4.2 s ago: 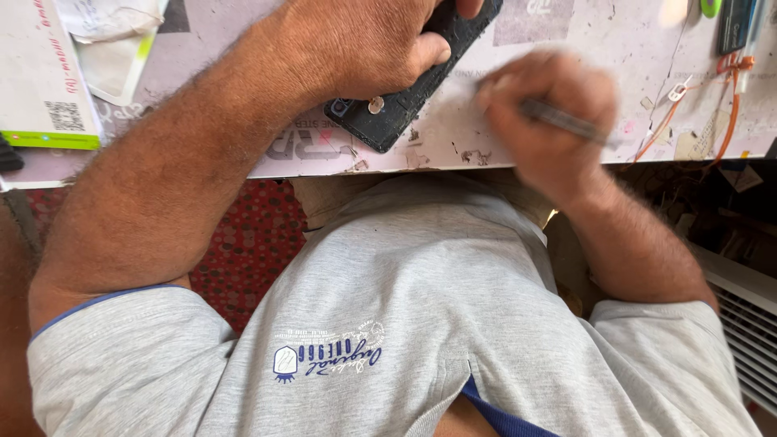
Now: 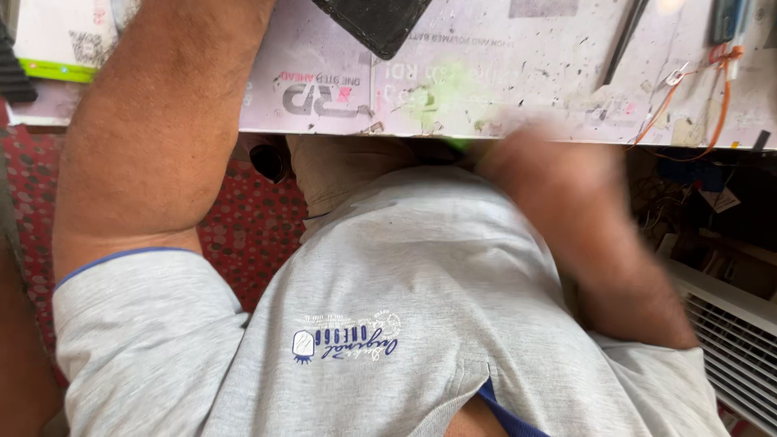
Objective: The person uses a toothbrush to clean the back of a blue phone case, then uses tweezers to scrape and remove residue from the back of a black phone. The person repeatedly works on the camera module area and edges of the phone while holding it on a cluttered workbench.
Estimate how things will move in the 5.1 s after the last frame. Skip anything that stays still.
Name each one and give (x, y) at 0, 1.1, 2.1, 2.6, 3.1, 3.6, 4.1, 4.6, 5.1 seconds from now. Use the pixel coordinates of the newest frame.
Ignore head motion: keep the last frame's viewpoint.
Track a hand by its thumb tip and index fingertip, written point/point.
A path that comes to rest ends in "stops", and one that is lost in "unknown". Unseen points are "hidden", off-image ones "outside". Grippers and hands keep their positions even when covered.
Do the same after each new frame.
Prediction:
phone back cover, blue outside and black inside: (379, 18) outside (444, 46) outside (454, 69) (442, 90) (477, 61) (488, 63) (493, 72)
green and purple toothbrush: (464, 141) (422, 108) (673, 9) (710, 73) (617, 137) (597, 140) (608, 121) (594, 115) (591, 111)
left hand: (523, 5)/outside outside (530, 10)/(545, 69) (483, 76)/(504, 28) (440, 98)/(434, 78) (429, 117)/(426, 105) (435, 104)/(444, 86) (450, 72)/(458, 70) (444, 50)/(446, 50)
right hand: (506, 158)/(496, 145) (445, 110)/(421, 12) (538, 41)/outside (612, 74)/(616, 67) (536, 138)/(541, 125) (521, 147)/(525, 135) (544, 133)/(542, 132) (547, 121)/(542, 126) (548, 115)/(543, 122)

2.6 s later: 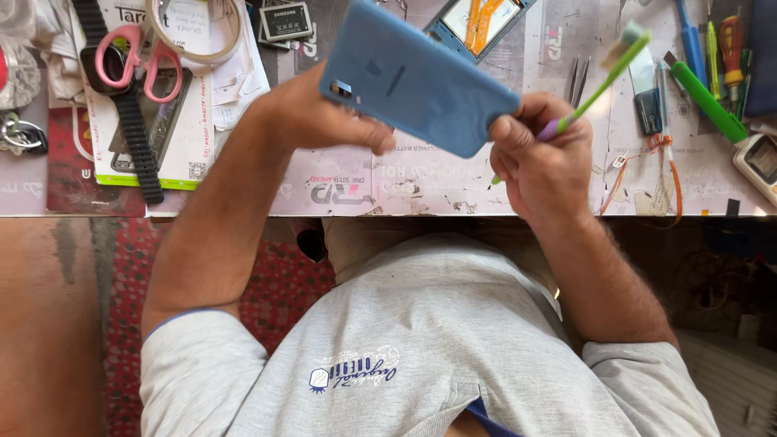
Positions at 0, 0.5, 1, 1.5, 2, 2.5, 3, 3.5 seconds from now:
phone back cover, blue outside and black inside: (419, 79) (385, 139) (383, 155) (403, 130) (415, 130) (421, 136) (414, 131) (401, 165)
green and purple toothbrush: (575, 113) (535, 170) (522, 175) (523, 160) (515, 157) (508, 154) (523, 161) (525, 163)
left hand: (397, 141)/(410, 105) (374, 162)/(372, 147) (372, 177)/(372, 168) (369, 166)/(377, 152) (379, 142)/(388, 139) (375, 126)/(378, 126) (364, 121)/(373, 131) (377, 172)/(399, 129)
right hand: (504, 125)/(508, 119) (468, 181)/(469, 171) (461, 191)/(463, 181) (478, 176)/(477, 176) (481, 167)/(479, 171) (479, 162)/(477, 168) (475, 164)/(477, 164) (477, 153)/(481, 147)

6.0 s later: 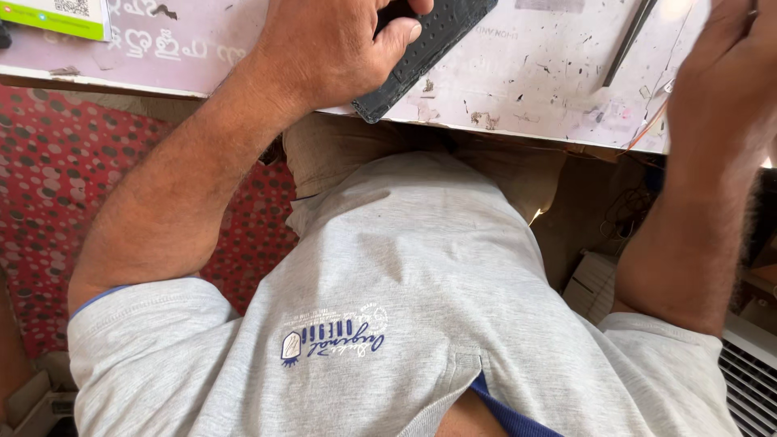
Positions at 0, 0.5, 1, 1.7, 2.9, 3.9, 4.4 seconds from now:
dark metal tweezers: (633, 30) (610, 31) (487, 81) (473, 75) (469, 79) (475, 65) (478, 61)
right hand: (723, 22)/(714, 16) (615, 28)/(622, 31) (483, 87)/(495, 82) (476, 89)/(480, 80) (481, 82)/(487, 83) (477, 76)/(481, 78) (481, 73)/(487, 73)

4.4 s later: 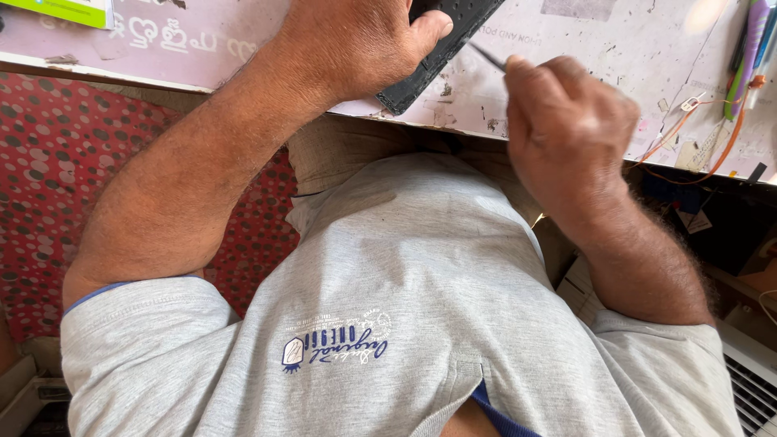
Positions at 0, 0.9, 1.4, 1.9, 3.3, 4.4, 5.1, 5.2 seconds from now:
phone back cover, blue outside and black inside: (444, 42) (448, 43) (446, 44) (458, 31) (446, 45) (447, 64) (455, 79) (456, 82)
dark metal tweezers: (495, 63) (492, 72) (482, 79) (479, 61) (525, 119) (634, 73) (600, 106) (599, 109)
left hand: (444, 24)/(413, 22) (446, 21)/(413, 26) (443, 21)/(412, 23) (442, 2)/(429, 16) (426, 21)/(417, 19) (469, 45)/(457, 26) (488, 62)/(464, 46) (488, 63)/(466, 41)
right hand: (505, 76)/(511, 77) (499, 80)/(506, 86) (500, 84)/(505, 91) (465, 61)/(475, 63) (515, 108)/(527, 120) (564, 104)/(562, 76) (536, 91)/(565, 93) (538, 88)/(566, 94)

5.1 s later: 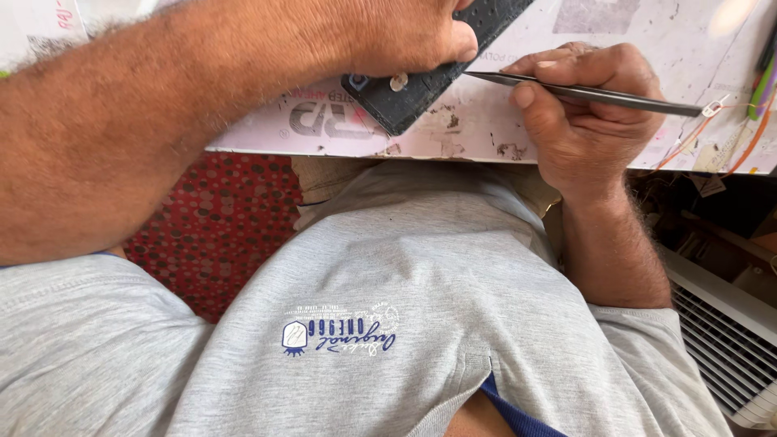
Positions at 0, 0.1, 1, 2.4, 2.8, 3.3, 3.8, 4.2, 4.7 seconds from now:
dark metal tweezers: (583, 92) (581, 95) (560, 105) (561, 107) (574, 106) (567, 105) (580, 94) (494, 93) (438, 91)
left hand: (470, 49)/(446, 32) (470, 50)/(448, 27) (473, 43)/(455, 10) (475, 43)/(454, 12) (472, 43)/(452, 14) (470, 42)/(449, 15) (474, 44)/(450, 18) (467, 25)/(446, 29) (461, 44)/(449, 31)
right hand: (519, 77)/(548, 79) (521, 74)/(549, 80) (512, 78)/(537, 88) (507, 79)/(534, 91) (524, 77)/(554, 88) (516, 72)/(543, 82) (535, 73)/(556, 78) (462, 86)/(476, 78) (453, 90)/(467, 66)

